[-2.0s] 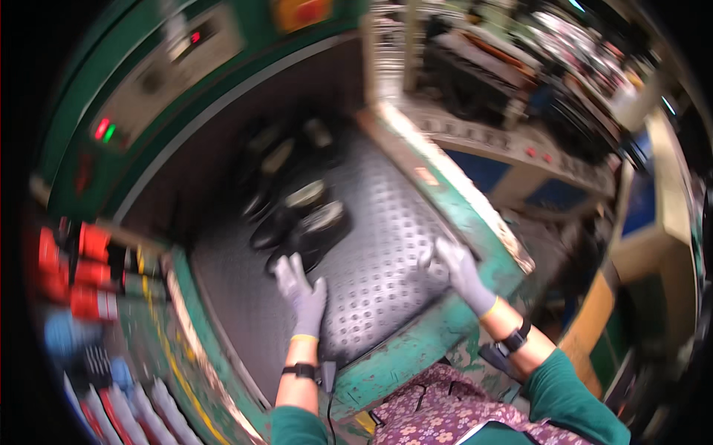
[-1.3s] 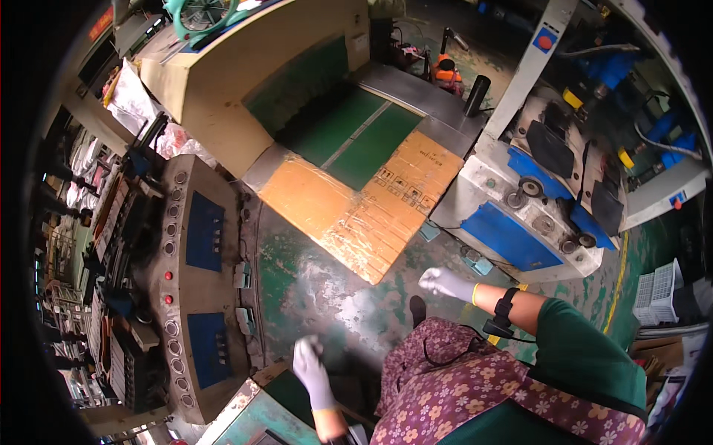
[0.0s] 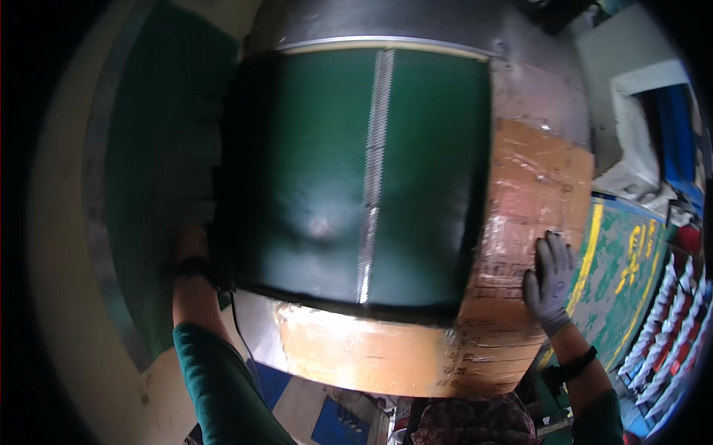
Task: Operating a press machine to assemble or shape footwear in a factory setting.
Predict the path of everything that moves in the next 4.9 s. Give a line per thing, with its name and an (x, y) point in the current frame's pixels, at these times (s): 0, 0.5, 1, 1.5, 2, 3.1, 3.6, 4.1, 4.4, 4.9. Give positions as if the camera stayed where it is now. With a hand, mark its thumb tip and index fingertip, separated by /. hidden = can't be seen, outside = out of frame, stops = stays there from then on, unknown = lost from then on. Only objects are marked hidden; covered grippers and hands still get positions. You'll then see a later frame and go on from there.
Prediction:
black leather shoe on a last: hidden (277, 175) (643, 389) hidden hidden hidden hidden hidden hidden hidden
left hand: (190, 220)/(183, 213) (269, 231)/(268, 211) (622, 398)/(670, 356) unknown
right hand: (534, 274)/(543, 240) (524, 275)/(535, 244) (657, 362)/(628, 377) unknown

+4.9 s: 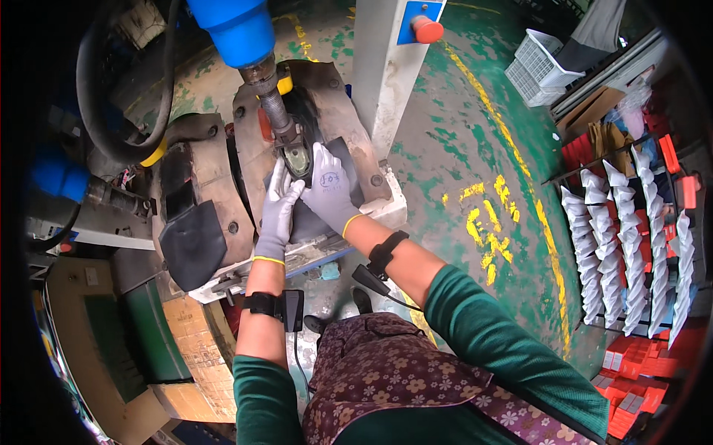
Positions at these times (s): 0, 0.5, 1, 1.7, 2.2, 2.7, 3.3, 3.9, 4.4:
left hand: (303, 182)/(284, 158) (293, 195)/(277, 168) (289, 387)/(288, 380) (313, 417)/(313, 412) (229, 378)/(230, 372) (152, 358)/(149, 354) (132, 357)/(133, 358) (136, 344)/(141, 344) (148, 346)/(143, 349)
right hand: (299, 185)/(319, 142) (295, 187)/(316, 142) (426, 334)/(431, 331) (404, 340)/(411, 336) (278, 355)/(283, 349) (192, 357)/(183, 345) (199, 352)/(188, 336) (198, 352)/(188, 336) (188, 353)/(180, 339)

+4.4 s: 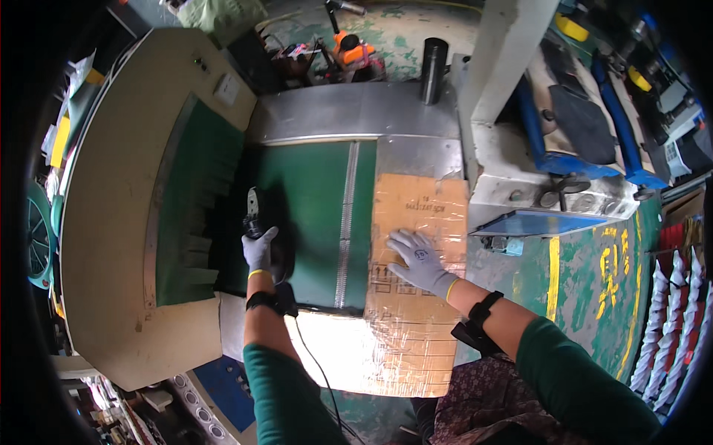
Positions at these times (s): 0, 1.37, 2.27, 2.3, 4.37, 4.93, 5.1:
black leather shoe on a last: (653, 117) (653, 117) (653, 117) (653, 117) (653, 117) (637, 112) (655, 158)
black leather shoe on a last: (261, 228) (686, 113) (661, 83) (664, 84) (673, 100) stops
left hand: (274, 229)/(255, 231) (606, 109)/(569, 80) (569, 70)/(559, 60) (577, 81)/(562, 67) (438, 340)/(399, 319) (509, 343)/(495, 334) (586, 301)/(568, 285)
right hand: (394, 261)/(394, 235) (600, 150)/(616, 116) (581, 129)/(601, 106) (581, 129)/(601, 106) (641, 234)/(640, 231) (640, 127)/(633, 124) (660, 166)/(651, 156)

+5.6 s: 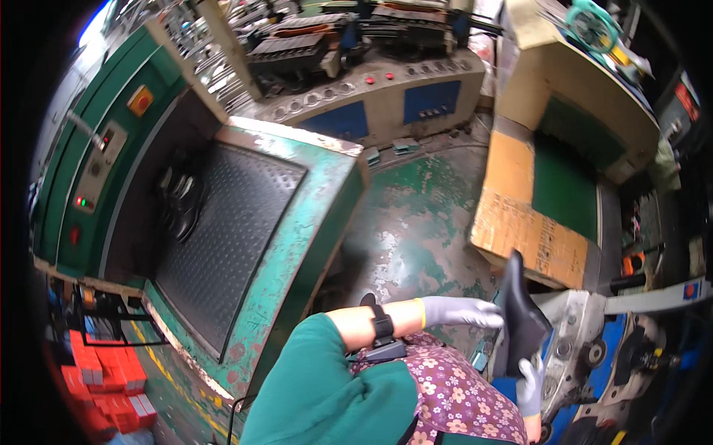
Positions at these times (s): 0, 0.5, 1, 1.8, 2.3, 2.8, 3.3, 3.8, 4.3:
black leather shoe on a last: (521, 317) (255, 207) (199, 209) hidden hidden (198, 201) (198, 201) (198, 201) hidden
black leather shoe on a last: (659, 351) (659, 351) (659, 351) (659, 351) (637, 344) (529, 257) (233, 210) (223, 220) hidden
left hand: (498, 322)/(502, 315) (241, 216)/(256, 204) (191, 221)/(198, 211) (415, 178)/(421, 188) (427, 253)/(434, 262) (492, 252)/(503, 258) (222, 227)/(230, 214) (209, 235)/(222, 228) (334, 149)/(341, 154)
right hand: (514, 375)/(524, 357) (299, 210)/(294, 174) (404, 269)/(409, 252) (616, 360)/(615, 379) (630, 347)/(625, 350) (530, 305)/(536, 273) (378, 226)/(376, 198) (433, 250)/(436, 233) (516, 275)/(519, 274)

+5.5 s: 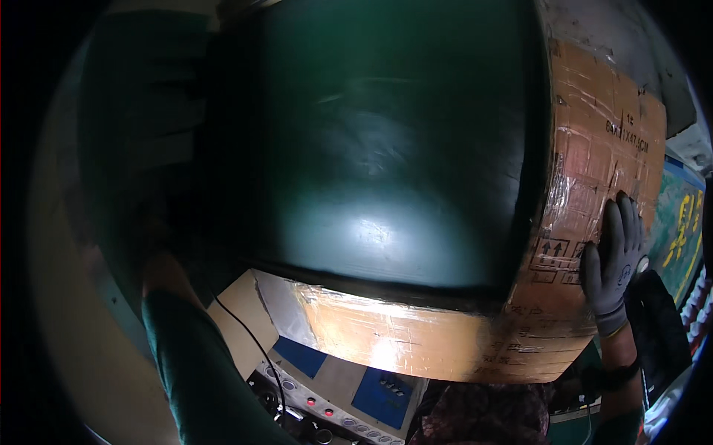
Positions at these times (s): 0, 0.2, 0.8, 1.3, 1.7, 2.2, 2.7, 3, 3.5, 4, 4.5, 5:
left hand: (148, 178)/(152, 171) (160, 188)/(165, 180) (374, 280)/(381, 241) unknown
right hand: (600, 246)/(618, 203) (596, 244)/(615, 201) (593, 261)/(620, 214) unknown

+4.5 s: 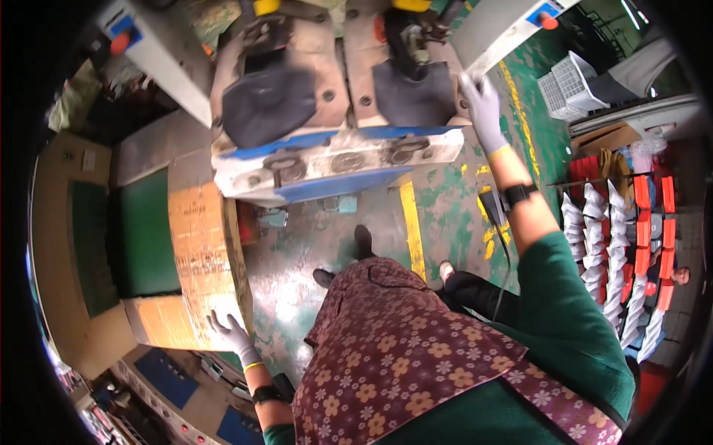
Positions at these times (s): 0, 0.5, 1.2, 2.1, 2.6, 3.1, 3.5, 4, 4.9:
black leather shoe on a last: hidden hidden hidden hidden hidden (149, 242) (180, 270) (183, 279) (263, 70)
left hand: (227, 313)/(211, 308) (243, 317)/(237, 310) (244, 314)/(240, 305) (95, 265)/(93, 263) (100, 272)/(98, 270) (147, 250)/(145, 235) (184, 282)/(174, 260) (196, 281)/(201, 273) (267, 69)/(257, 73)
right hand: (454, 84)/(460, 84) (418, 264)/(422, 274) (315, 259)/(319, 257) (195, 247)/(191, 230) (193, 251)/(189, 233) (200, 246)/(197, 230) (201, 294)/(198, 263) (210, 296)/(211, 275) (250, 108)/(287, 69)

